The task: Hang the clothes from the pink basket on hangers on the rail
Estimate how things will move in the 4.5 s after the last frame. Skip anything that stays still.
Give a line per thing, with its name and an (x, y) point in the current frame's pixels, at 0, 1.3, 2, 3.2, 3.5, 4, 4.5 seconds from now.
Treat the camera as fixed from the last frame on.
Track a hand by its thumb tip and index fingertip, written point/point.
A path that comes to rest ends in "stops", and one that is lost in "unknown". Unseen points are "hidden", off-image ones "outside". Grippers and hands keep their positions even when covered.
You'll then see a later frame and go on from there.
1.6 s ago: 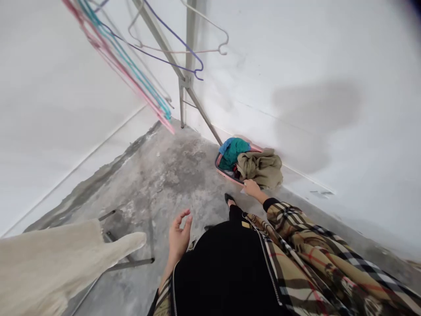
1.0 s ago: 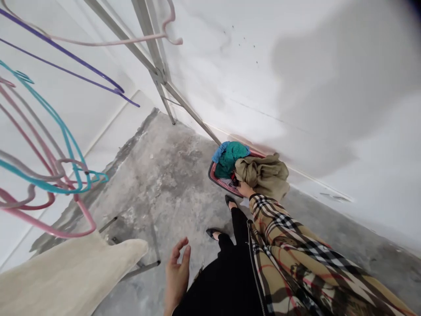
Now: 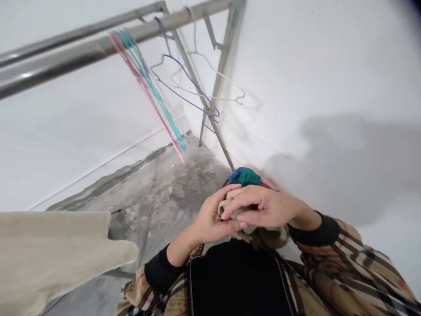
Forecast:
olive khaki shirt: (253, 226) outside outside outside (89, 303) (108, 283) outside
pink hanger: hidden (102, 100) (166, 215) (175, 239) (177, 245) (188, 245) hidden
left hand: (242, 222)/(238, 186) outside/(105, 304) (49, 284)/(72, 264) (83, 280)/(95, 261) (142, 268)/(151, 254) (104, 269)/(94, 262) (51, 282)/(68, 273)
right hand: (239, 217)/(223, 222) (153, 153)/(157, 154) (180, 245)/(185, 240) unknown

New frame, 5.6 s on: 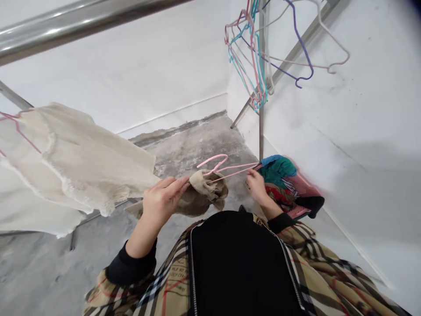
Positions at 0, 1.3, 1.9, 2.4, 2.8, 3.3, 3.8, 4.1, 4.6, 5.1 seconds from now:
olive khaki shirt: (197, 195) (201, 199) (208, 193) (216, 189) (206, 188) (201, 186) (203, 193) (203, 193) (199, 188) (199, 185)
pink hanger: (217, 171) (183, 174) (186, 184) (198, 184) (184, 176) (193, 173) (204, 163) (207, 164) (202, 164) (204, 149)
left hand: (186, 184)/(189, 179) (156, 190)/(157, 186) (163, 198)/(165, 195) (175, 199)/(177, 194) (165, 191)/(167, 189) (174, 184)/(178, 183) (161, 183)/(165, 180) (167, 185)/(172, 182) (157, 183)/(162, 181) (138, 181)/(139, 179)

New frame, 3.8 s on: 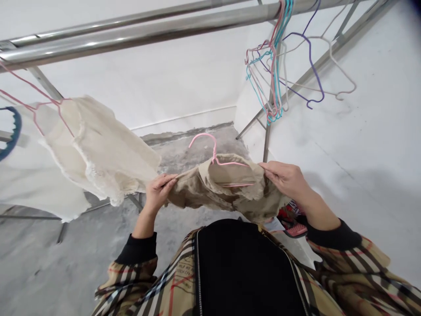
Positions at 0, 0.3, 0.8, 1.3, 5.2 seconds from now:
olive khaki shirt: (222, 189) (224, 188) (220, 187) (227, 181) (139, 143)
pink hanger: (218, 164) (222, 165) (216, 165) (222, 151) hidden
red and black patterned top: (288, 214) (288, 214) (288, 214) (288, 214) (319, 168)
left hand: (175, 179)/(178, 177) (180, 182)/(184, 179) (171, 178)/(175, 178) (153, 174)/(153, 173) unknown
right hand: (264, 171)/(254, 166) (264, 167)/(253, 166) (265, 175)/(261, 173) (281, 166)/(277, 168) (356, 163)/(349, 165)

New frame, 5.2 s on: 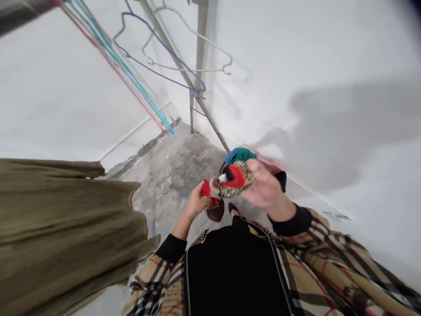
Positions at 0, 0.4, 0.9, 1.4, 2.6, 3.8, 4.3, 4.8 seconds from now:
red and black patterned top: (225, 186) (185, 200) (126, 238) (142, 274) (152, 253) (148, 244) (183, 236) (189, 233)
pink hanger with dark tip: (122, 75) (122, 75) (122, 75) (122, 75) (86, 61) (162, 226) (190, 191) (181, 198)
right hand: (247, 173)/(246, 173) (225, 156)/(230, 146) (144, 183)/(141, 169) outside (131, 108)/(139, 108) (169, 238)/(176, 238) (181, 209)/(186, 204) (178, 216)/(184, 211)

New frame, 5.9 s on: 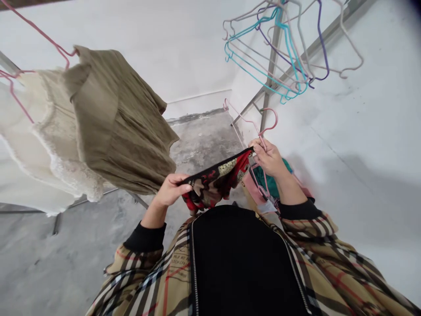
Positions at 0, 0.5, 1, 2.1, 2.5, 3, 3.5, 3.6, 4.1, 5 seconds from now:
red and black patterned top: (216, 180) (208, 179) (215, 187) (233, 182) (227, 182) (195, 181) (191, 174) (193, 174) (209, 188) (206, 184)
pink hanger with dark tip: (255, 140) (247, 136) (222, 157) (267, 147) (260, 154) (258, 181) (224, 178) (224, 176) (233, 172) (239, 158)
left hand: (191, 188)/(192, 188) (169, 171)/(170, 174) (223, 182)/(220, 158) (207, 179)/(207, 178) (203, 176)/(204, 180) (189, 162)/(191, 158) (211, 177)/(213, 164) (208, 176)/(215, 167) (209, 172)/(210, 169) (203, 168)/(207, 162)
right hand: (254, 145)/(251, 149) (251, 147)/(248, 150) (216, 174)/(218, 170) (263, 159)/(263, 166) (261, 163)/(263, 171) (281, 182)/(272, 189) (236, 181)/(235, 194) (234, 179)/(235, 193) (239, 170)/(233, 177) (223, 180)/(217, 177)

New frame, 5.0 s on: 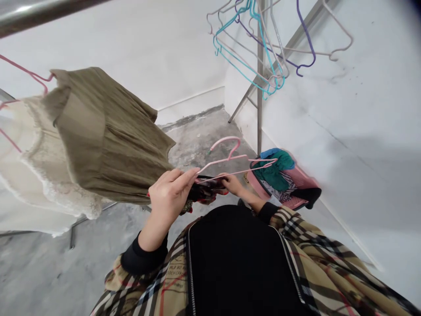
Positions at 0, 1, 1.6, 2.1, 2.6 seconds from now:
red and black patterned top: (203, 190) (213, 187) (215, 185) (225, 184) (233, 182)
pink hanger with dark tip: (229, 162) (196, 167) (202, 174) (208, 162) (217, 145)
left hand: (193, 176)/(197, 169) (174, 186)/(176, 181) (179, 186)/(182, 182) (175, 181)/(174, 172) (158, 176)/(156, 171)
right hand: (221, 182)/(215, 179) (258, 159)/(251, 157) (254, 168)/(248, 158) (267, 167)/(263, 172) (282, 156)/(273, 157)

